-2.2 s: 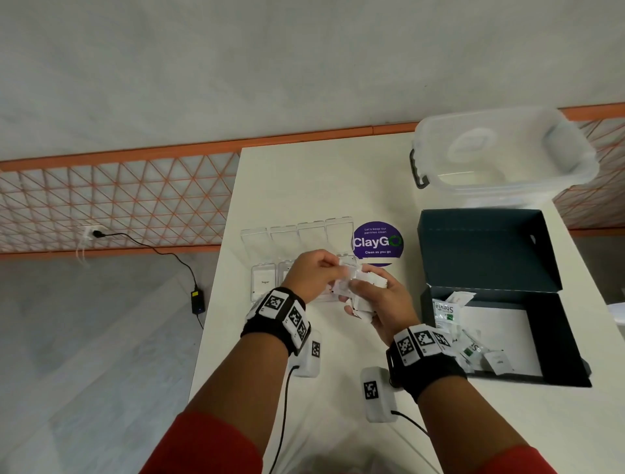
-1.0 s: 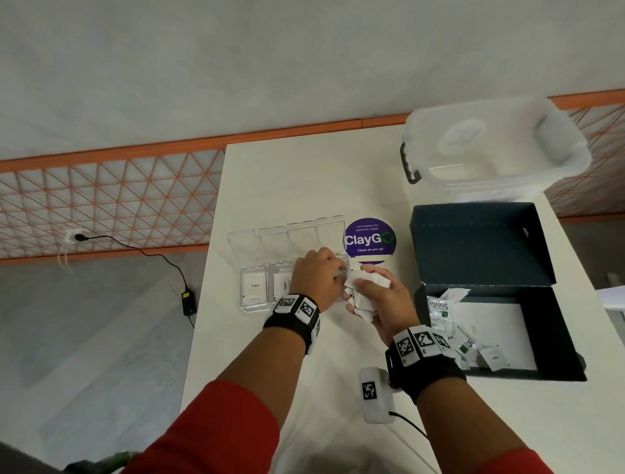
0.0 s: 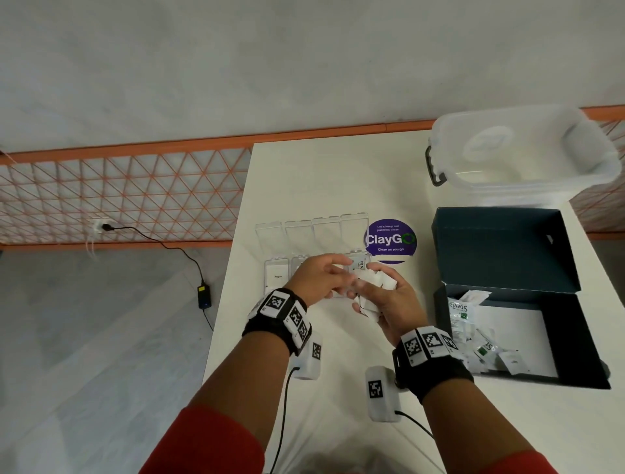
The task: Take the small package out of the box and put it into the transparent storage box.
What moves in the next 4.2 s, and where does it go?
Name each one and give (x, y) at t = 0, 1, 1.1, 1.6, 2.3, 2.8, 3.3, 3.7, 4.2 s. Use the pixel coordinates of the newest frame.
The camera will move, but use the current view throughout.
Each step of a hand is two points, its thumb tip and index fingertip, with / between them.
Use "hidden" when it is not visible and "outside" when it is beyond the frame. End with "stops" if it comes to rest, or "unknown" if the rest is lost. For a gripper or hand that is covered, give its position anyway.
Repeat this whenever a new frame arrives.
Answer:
bunch of small white packets: (373, 289) (348, 292) (347, 292) (344, 292) (330, 293) (334, 290) (338, 291) stops
left hand: (353, 275)/(353, 261) (287, 266)/(283, 263) (283, 267)/(285, 264) (304, 277)/(306, 274) (315, 281)/(314, 263) (290, 269)/(294, 261) (300, 273)/(303, 270) (302, 264)/(306, 267) (309, 277)/(313, 263)
right hand: (354, 286)/(363, 267) (332, 286)/(339, 273) (330, 287)/(336, 272) (329, 278)/(334, 269) (323, 292)/(326, 271) (328, 291)/(332, 270) (331, 291)/(337, 271) (329, 288)/(336, 270) (326, 288)/(334, 267)

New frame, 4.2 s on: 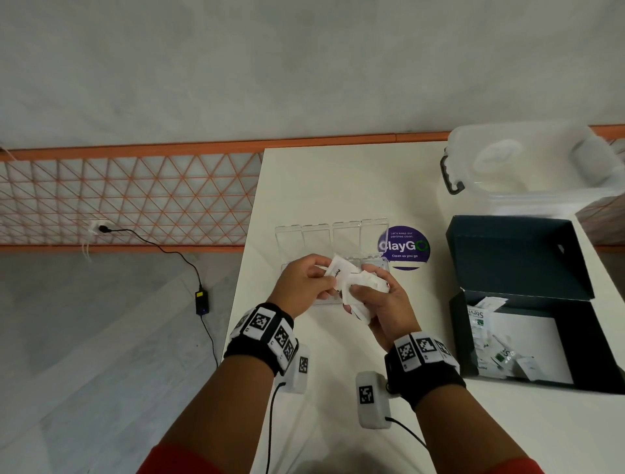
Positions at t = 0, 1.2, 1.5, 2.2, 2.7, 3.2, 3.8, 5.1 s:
small white packet: (340, 271) (324, 278) (323, 278) hidden hidden hidden hidden hidden
small white packet: hidden hidden hidden hidden hidden hidden (346, 275) (322, 279)
left hand: (333, 280)/(336, 267) (312, 269)/(321, 269) (323, 272)/(332, 268) (318, 272)/(337, 257) (308, 266)/(315, 260) (314, 282)/(322, 276) (344, 282)/(342, 267) (305, 270)/(319, 264)

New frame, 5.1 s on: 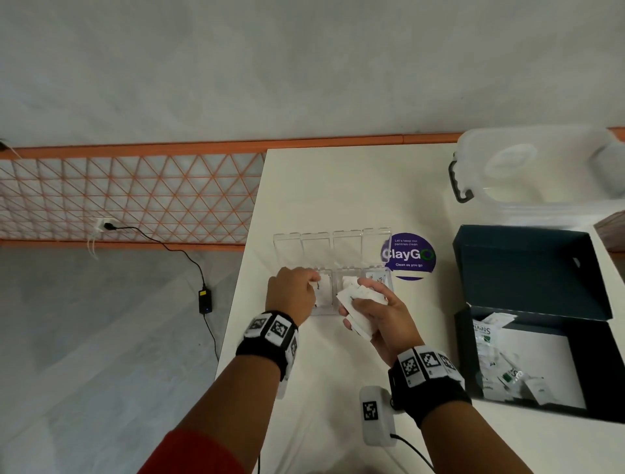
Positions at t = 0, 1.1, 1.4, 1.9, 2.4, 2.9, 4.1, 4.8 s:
bunch of small white packets: (359, 307) (353, 312) (359, 312) (363, 297) (352, 293) (353, 300) (348, 298) (342, 298)
small white packet: hidden (332, 303) (322, 283) (314, 284) hidden hidden (316, 290) (316, 290)
left hand: (303, 280)/(319, 274) (330, 305)/(338, 290) (316, 284)/(321, 272) (315, 278)/(314, 273) (348, 286)/(345, 273) (339, 306)/(338, 281) (289, 291)/(291, 279) (304, 287)/(311, 285)
right hand: (353, 305)/(355, 284) (336, 315)/(345, 291) (341, 313)/(350, 288) (347, 296)/(358, 275) (351, 280)/(347, 265) (357, 295)/(359, 277) (344, 299)/(348, 280) (348, 299)/(342, 279)

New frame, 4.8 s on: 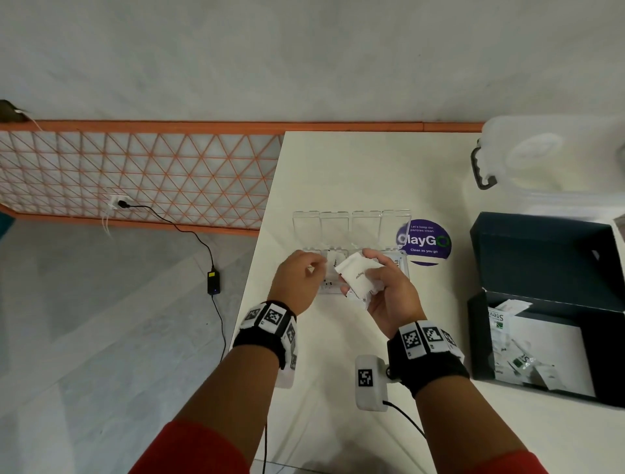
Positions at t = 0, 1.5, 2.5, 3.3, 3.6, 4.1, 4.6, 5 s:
bunch of small white packets: (359, 276) (369, 271) (355, 278) (370, 284) (374, 282) (375, 280) (372, 277) (368, 282)
small white packet: hidden hidden (345, 264) (329, 253) (336, 268) hidden hidden hidden
left hand: (322, 264)/(329, 263) (299, 269)/(305, 260) (339, 264)/(341, 255) (320, 242)/(323, 235) (326, 251)/(337, 253) (338, 268)/(339, 269) (344, 254)/(351, 251) (350, 260)/(361, 243)
right hand: (366, 276)/(360, 256) (360, 269)/(362, 252) (349, 279)/(345, 260) (371, 280)/(364, 262) (376, 276)/(373, 261) (376, 274)/(373, 259) (378, 275)/(372, 259) (361, 279)/(361, 265)

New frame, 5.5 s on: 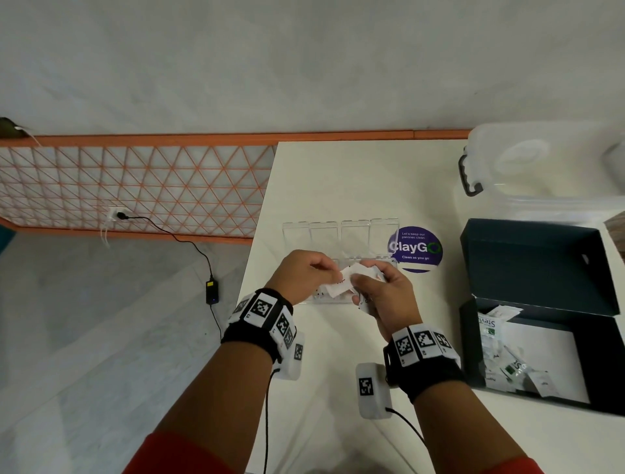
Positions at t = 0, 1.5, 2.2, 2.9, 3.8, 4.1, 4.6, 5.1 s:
bunch of small white packets: (364, 282) (369, 292) (386, 296) (396, 292) (386, 301) (394, 292) (393, 293) (398, 293)
white packet with orange print: (338, 284) (354, 271) (345, 260) (360, 279) hidden hidden hidden hidden
white packet with orange print: hidden hidden hidden hidden (371, 276) (363, 288) (350, 279) (360, 279)
left hand: (342, 275)/(339, 273) (350, 272)/(346, 266) (331, 252)/(336, 247) (357, 277)/(358, 276) (363, 271)/(368, 262) (369, 280)/(370, 283) (342, 268)/(358, 266) (356, 277)/(355, 268)
right hand: (353, 281)/(358, 267) (358, 283)/(359, 271) (379, 287)/(378, 278) (400, 287)/(390, 267) (370, 292)/(371, 284) (376, 282)/(383, 277) (392, 286)/(388, 271) (397, 285)/(394, 270)

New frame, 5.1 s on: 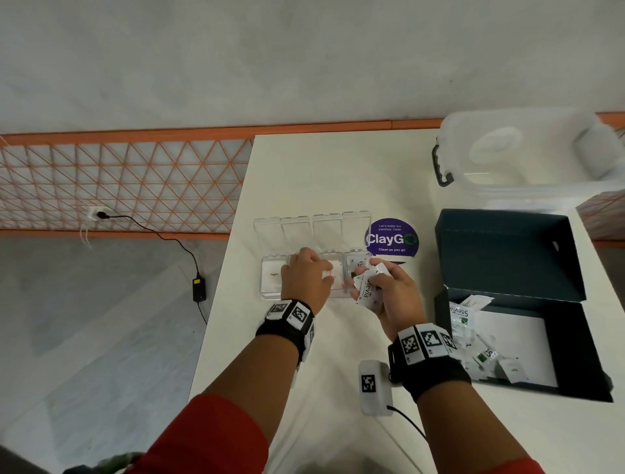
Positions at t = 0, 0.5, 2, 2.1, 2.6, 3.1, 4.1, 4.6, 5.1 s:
bunch of small white packets: (370, 286) (362, 279) (371, 309) (373, 307) (370, 294) (357, 302) (390, 302) (390, 291) (373, 272)
green-printed Stevia packet: hidden (356, 281) (359, 268) (362, 268) (359, 260) hidden hidden hidden hidden
green-printed Stevia packet: hidden hidden hidden hidden (370, 293) (345, 278) (362, 266) (365, 269) hidden
left hand: (330, 272)/(329, 262) (346, 270)/(342, 266) (358, 268)/(360, 262) (362, 270)/(360, 265) (364, 257)/(360, 244) (340, 263)/(340, 257) (366, 269)/(360, 257) (369, 271)/(367, 259) (369, 271)/(368, 262)
right hand: (369, 278)/(367, 263) (358, 271)/(358, 269) (360, 306)/(364, 294) (362, 304)/(366, 293) (372, 290)/(369, 279) (344, 289)/(355, 282) (390, 290)/(388, 281) (394, 289)/(394, 273) (373, 274)/(375, 269)

